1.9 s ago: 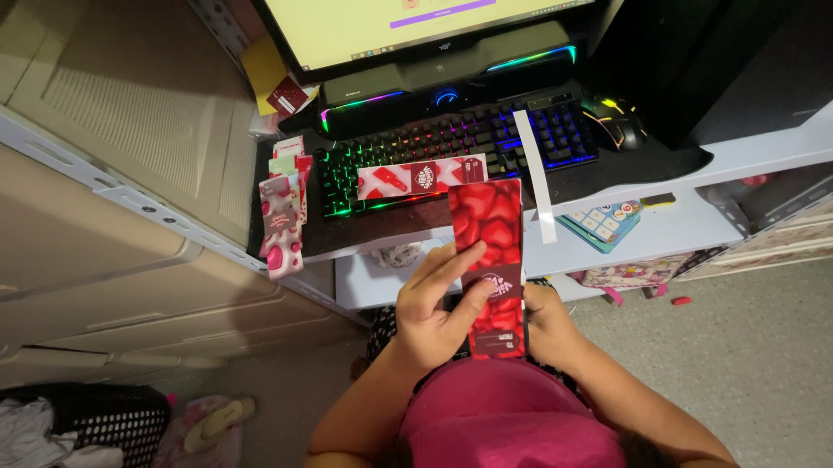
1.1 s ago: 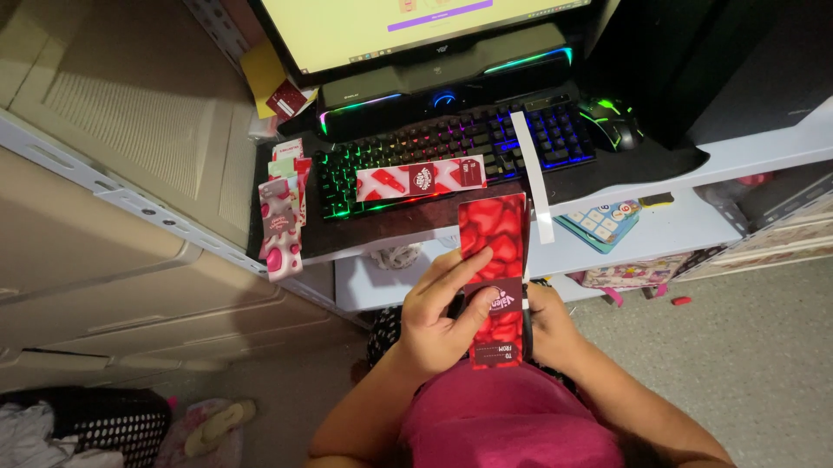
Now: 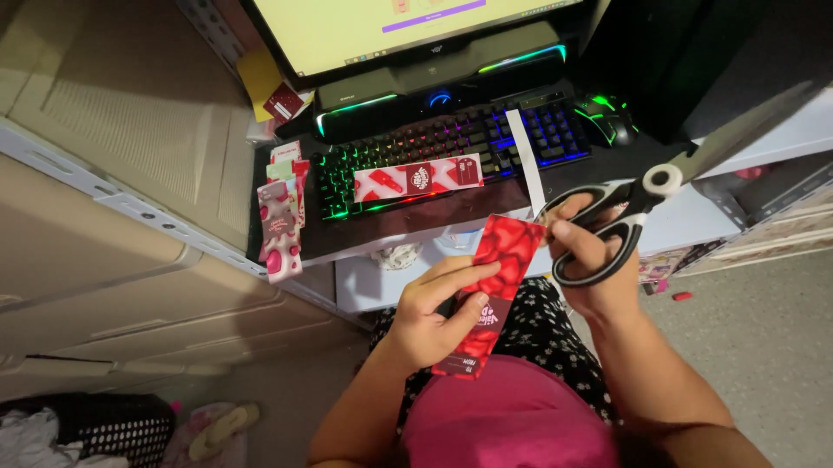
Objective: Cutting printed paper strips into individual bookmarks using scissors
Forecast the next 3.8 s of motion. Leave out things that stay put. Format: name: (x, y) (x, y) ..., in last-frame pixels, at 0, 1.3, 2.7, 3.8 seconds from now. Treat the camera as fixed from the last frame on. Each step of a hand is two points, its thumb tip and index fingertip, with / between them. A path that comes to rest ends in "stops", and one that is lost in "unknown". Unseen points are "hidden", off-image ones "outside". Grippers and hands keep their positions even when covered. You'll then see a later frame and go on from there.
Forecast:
red heart-patterned paper bookmark: (492, 294) (479, 292) (480, 286) (464, 253)
black and white scissors: (657, 185) (530, 264) (528, 261) (521, 265)
left hand: (484, 291)/(496, 265) (471, 295)/(479, 273) (471, 295)/(479, 271) (442, 269)/(456, 259)
right hand: (552, 223)/(560, 209) (503, 305)/(504, 300) (510, 309)/(503, 305) (512, 311)/(512, 310)

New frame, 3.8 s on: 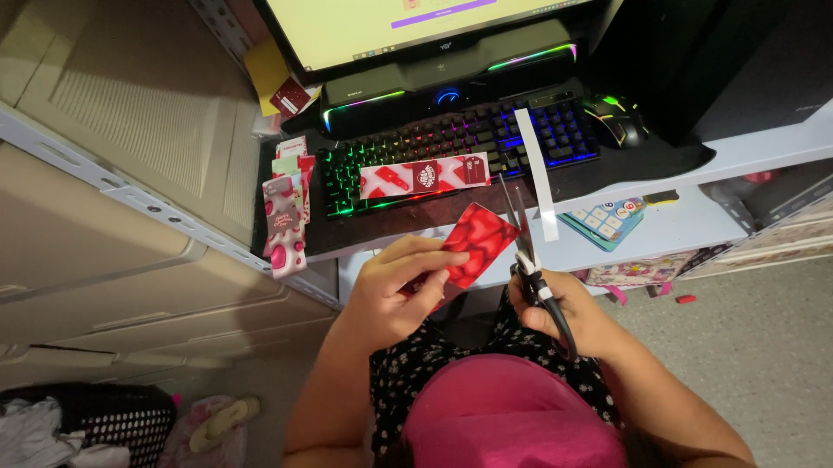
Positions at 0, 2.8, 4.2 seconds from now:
red heart-patterned paper bookmark: (471, 254) (514, 218) (449, 179)
black and white scissors: (527, 266) (727, 184) (600, 259)
left hand: (448, 269)/(463, 259) outside (451, 187)/(431, 153)
right hand: (517, 312)/(516, 311) (599, 214)/(623, 192) (515, 258)/(539, 259)

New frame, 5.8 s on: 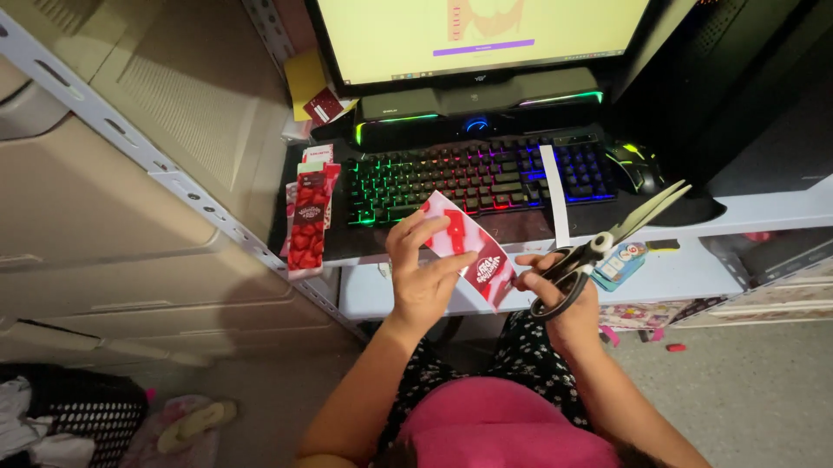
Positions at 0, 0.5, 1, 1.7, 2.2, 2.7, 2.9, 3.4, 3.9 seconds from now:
pink lipstick-patterned paper bookmark: (469, 251) (499, 241) (435, 241) (431, 246) (463, 195) (454, 193) (485, 183) (476, 198) (469, 208)
black and white scissors: (599, 246) (614, 239) (563, 270) (534, 299) (532, 291) (523, 305) (529, 303) stops
left hand: (465, 252)/(474, 256) (442, 248)/(420, 196) (460, 243)/(451, 236) (464, 258)/(449, 256) (473, 263)/(379, 188) (492, 262)/(466, 295) (495, 266)/(491, 249) (511, 270)/(490, 245) (514, 274)/(486, 243)
right hand: (524, 275)/(541, 265) (536, 271)/(556, 260) (521, 324)/(512, 298) (543, 357)/(501, 336) (523, 339)/(498, 323) (527, 362)/(488, 340) (535, 360)/(492, 335) (529, 362)/(488, 302) (529, 359)/(487, 294)

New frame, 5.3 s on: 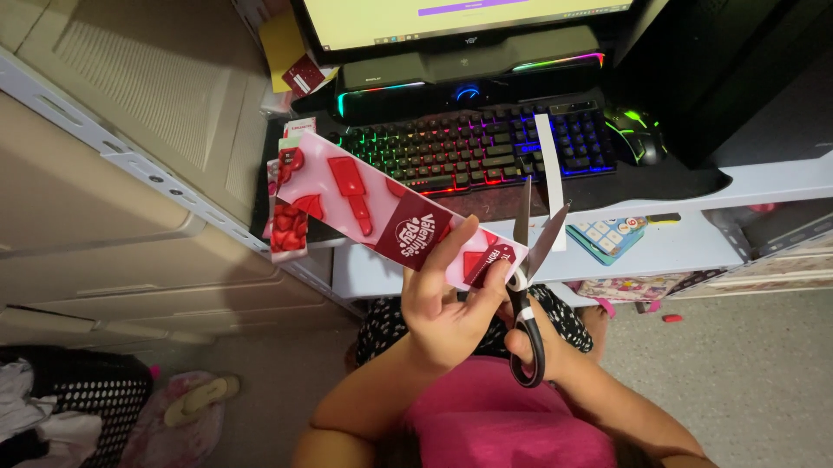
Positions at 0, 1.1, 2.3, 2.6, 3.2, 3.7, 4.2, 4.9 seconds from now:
pink lipstick-patterned paper bookmark: (400, 217) (412, 191) (424, 150) (429, 151) (435, 138) (449, 130) (458, 131) (464, 130)
left hand: (507, 258)/(469, 226) (500, 257)/(469, 231) (496, 257)/(457, 213) (495, 255)/(455, 214) (495, 255)/(455, 213) (489, 253)/(451, 213) stops
right hand: (503, 333)/(460, 287) (491, 330)/(478, 303) (484, 337)/(474, 298) (492, 336)/(469, 307) (481, 338)/(468, 305) (506, 340)/(469, 321) (505, 340)/(470, 328) (503, 338)/(475, 338)

